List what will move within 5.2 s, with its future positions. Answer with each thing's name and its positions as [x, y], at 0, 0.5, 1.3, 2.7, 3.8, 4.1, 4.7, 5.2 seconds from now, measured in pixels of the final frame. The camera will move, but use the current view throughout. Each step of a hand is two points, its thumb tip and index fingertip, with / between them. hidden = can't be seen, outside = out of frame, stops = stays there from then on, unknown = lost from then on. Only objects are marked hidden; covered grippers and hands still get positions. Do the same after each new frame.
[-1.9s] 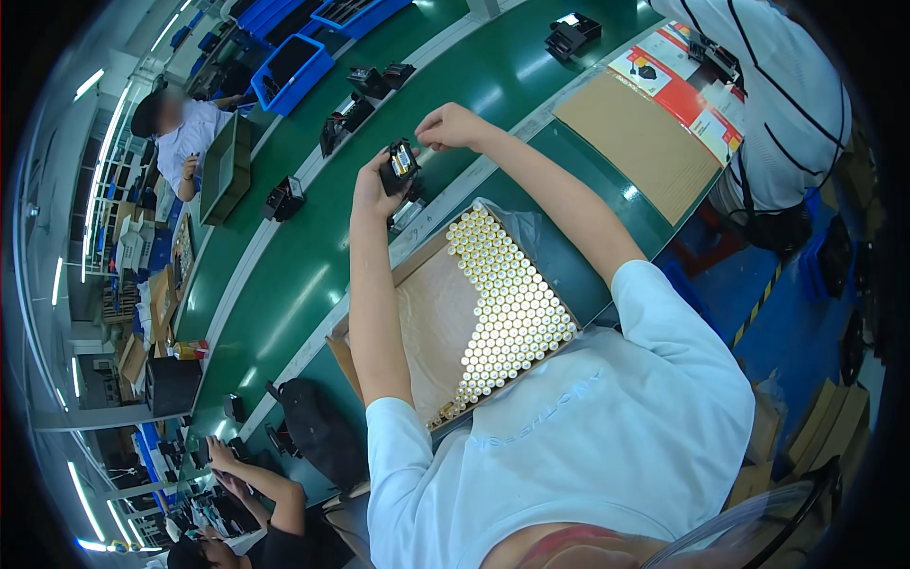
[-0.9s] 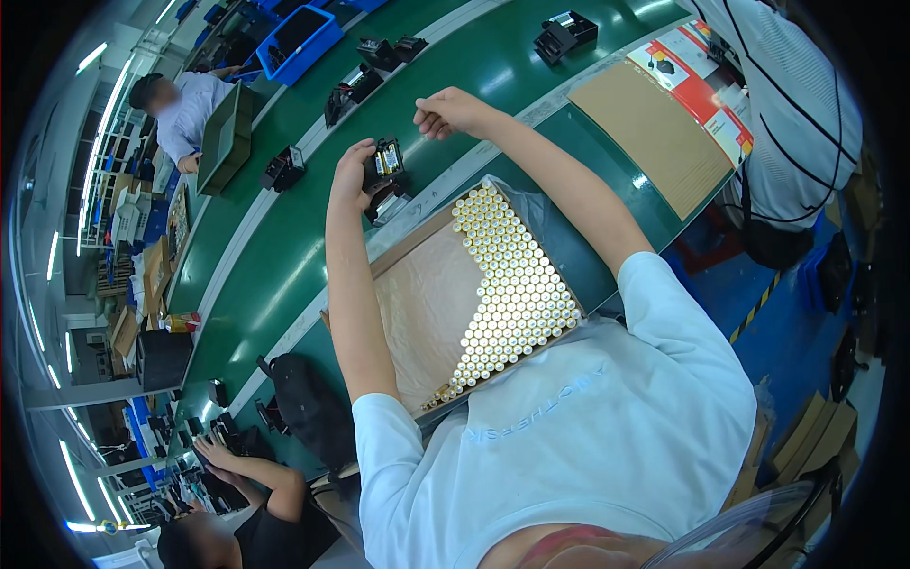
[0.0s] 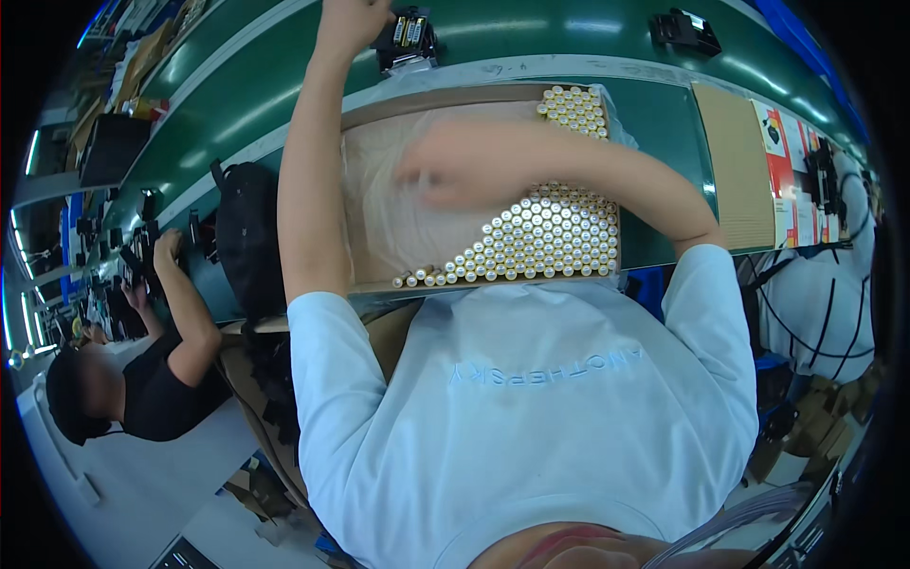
black plastic device with battery compartment: [685, 33] [685, 33] [685, 33] [549, 27] [539, 15] [549, 17] [519, 9] [525, 2]
handful of gold AA batteries: hidden hidden [482, 133] hidden [546, 8] [554, 12] hidden hidden
left hand: [392, 2]/outside [450, 17]/[449, 19] [546, 21]/outside outside [564, 26]/outside [564, 29]/outside [552, 14]/outside [546, 15]/outside
right hand: [432, 192]/[413, 179] [426, 295]/[425, 278] [505, 146]/[505, 134] [562, 11]/[578, 22] outside outside outside outside/[538, 1]

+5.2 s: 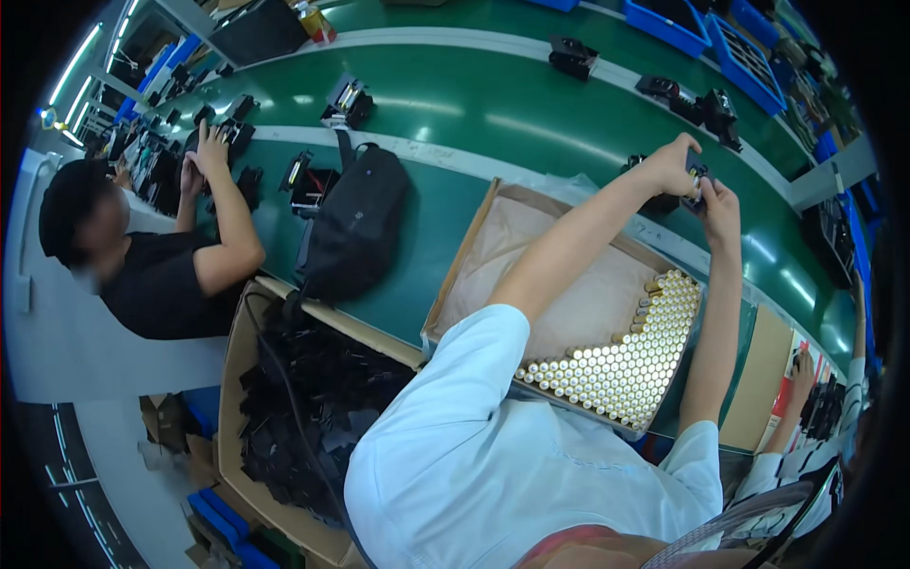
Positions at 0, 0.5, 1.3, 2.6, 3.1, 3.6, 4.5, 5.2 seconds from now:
black plastic device with battery compartment: [688, 185] [640, 172] [568, 123] stops
handful of gold AA batteries: hidden hidden [516, 368] hidden [640, 242] [684, 181] [691, 189] [692, 186]
left hand: [691, 199]/[688, 153] [635, 133]/[621, 109] [653, 136]/[655, 125] [634, 147]/[640, 145] [647, 148]/[655, 139] [679, 211]/[710, 153] [676, 215]/[694, 182] [663, 183]/[673, 162]
right hand: [702, 179]/[688, 181] [689, 192]/[682, 186] [539, 374]/[530, 351] [510, 366]/[512, 364] [648, 249]/[642, 230] [684, 182]/[679, 182] [684, 188]/[684, 188] [682, 190]/[679, 176]

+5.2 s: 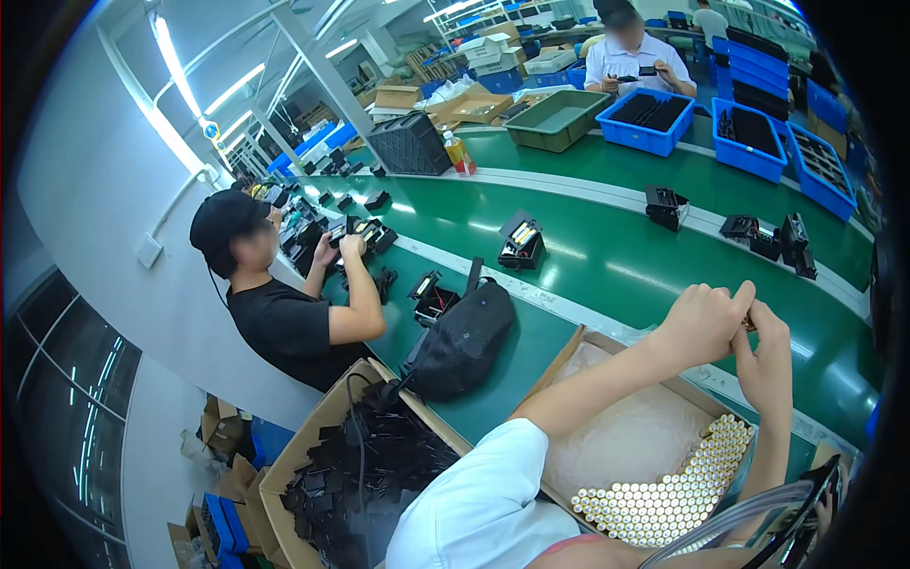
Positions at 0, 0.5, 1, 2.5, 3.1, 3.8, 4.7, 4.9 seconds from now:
handful of gold AA batteries: [748, 324] [744, 322] [735, 315] [727, 302] [723, 306] hidden hidden [704, 248]
left hand: [725, 325]/[732, 303] [723, 312]/[743, 262] [725, 315]/[749, 260] [732, 316]/[742, 300] [740, 314]/[740, 303] [718, 252]/[709, 248] [703, 252]/[696, 255] [741, 268]/[728, 259]
right hand: [735, 330]/[733, 316] [736, 325]/[738, 281] [738, 324]/[737, 276] [752, 292]/[727, 261] [737, 302]/[727, 265] [725, 313]/[720, 279] [581, 507]/[584, 502] [579, 504]/[585, 501]

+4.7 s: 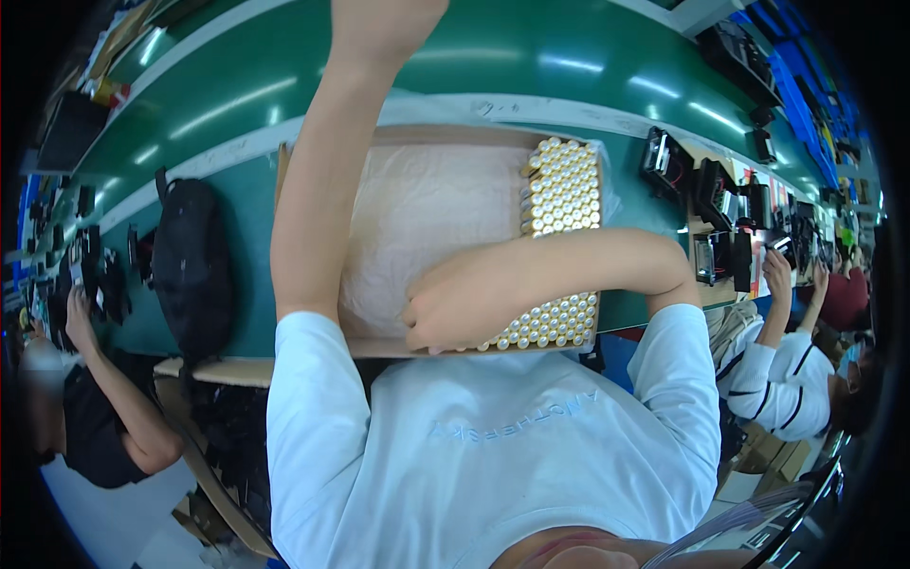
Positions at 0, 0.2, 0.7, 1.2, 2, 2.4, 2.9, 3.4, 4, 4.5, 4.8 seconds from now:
handful of gold AA batteries: hidden outside outside hidden hidden hidden [469, 3] [538, 81] [528, 67] [486, 25] [521, 27]
left hand: outside outside outside outside outside [480, 6]/[460, 9] [510, 2]/[509, 16] [518, 25]/[554, 73] [509, 25]/[545, 58] [515, 19]/[507, 1] [537, 23]/outside
right hand: [442, 341]/[440, 332] [437, 338]/[441, 329] [430, 329]/[432, 320] [432, 330]/[437, 319] [430, 307]/[441, 302] [437, 298]/[444, 293] [463, 166]/[436, 162] [557, 63]/[544, 44] [537, 35]/[522, 10] outside outside

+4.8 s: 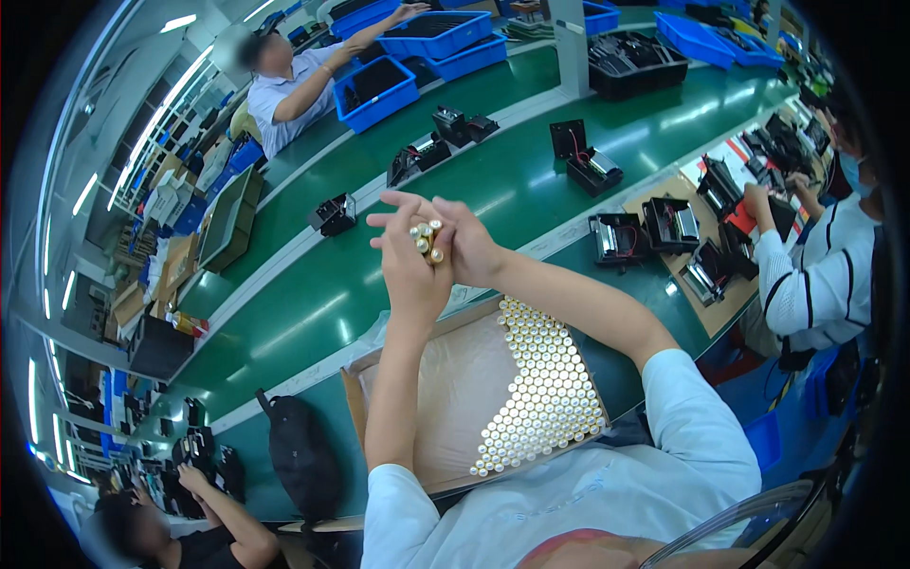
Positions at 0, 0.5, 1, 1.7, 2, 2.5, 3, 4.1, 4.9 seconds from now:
black plastic device with battery compartment: [587, 164] [587, 164] [473, 123] [508, 202] [491, 207] [472, 222] [463, 223] stops
handful of gold AA batteries: [428, 240] [450, 182] [535, 120] [499, 139] [481, 159] [476, 171] [480, 181] stops
left hand: [438, 227]/[410, 201] [452, 174]/[420, 161] [487, 129]/[494, 129] [474, 190]/[479, 178] [465, 183]/[469, 182] [443, 195]/[450, 197] [450, 201]/[439, 197] [453, 196]/[442, 195] [487, 212]/[451, 200]
right hand: [435, 191]/[382, 199] [468, 162]/[437, 175] [536, 101]/[527, 100] [493, 125]/[483, 130] [471, 165]/[475, 158] [461, 181]/[463, 183] [467, 183]/[461, 182] [465, 185]/[468, 180] [472, 192]/[482, 192]

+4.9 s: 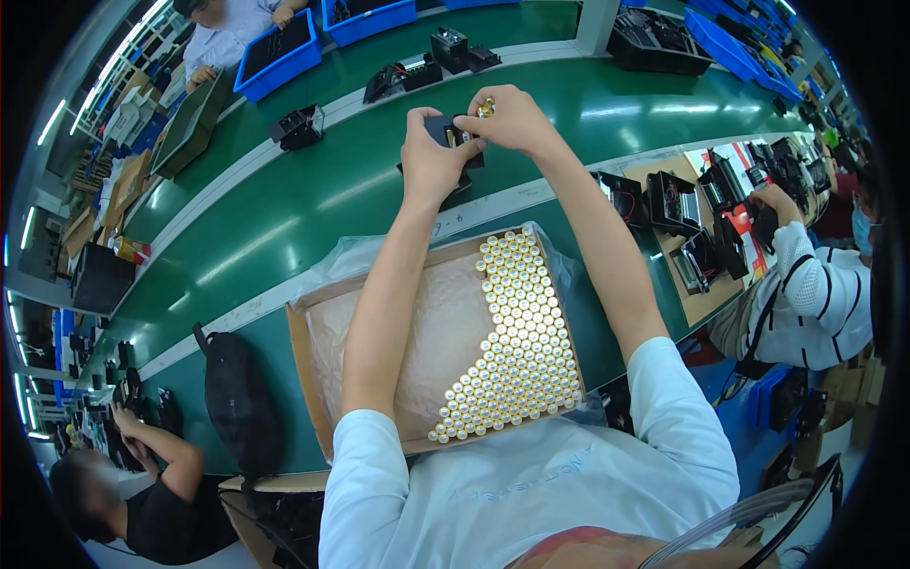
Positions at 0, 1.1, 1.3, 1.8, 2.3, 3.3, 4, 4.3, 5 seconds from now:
black plastic device with battery compartment: [454, 145] [452, 144] [435, 144] [427, 142] [417, 168] [350, 197] stops
black plastic device with battery compartment: hidden hidden hidden [689, 95] [689, 95] [689, 95] [689, 95] [689, 95] [619, 101]
handful of gold AA batteries: [485, 107] [481, 102] [463, 120] [484, 107] [479, 124] [450, 143] [455, 124] [510, 71] [479, 220]
left hand: [480, 146]/[441, 125] [448, 134]/[427, 121] [433, 128]/[415, 122] [437, 139]/[406, 122] [403, 146]/[380, 125] [458, 163]/[458, 113] [457, 137]/[455, 95] [484, 119]/[482, 103] [573, 106]/[570, 78]
right hand: [467, 121]/[477, 123] [461, 113]/[469, 114] [447, 125]/[449, 114] [460, 110]/[459, 118] [461, 106]/[447, 113] [436, 129]/[422, 108] [443, 117]/[431, 104] [478, 80]/[460, 66] [508, 235]/[452, 249]

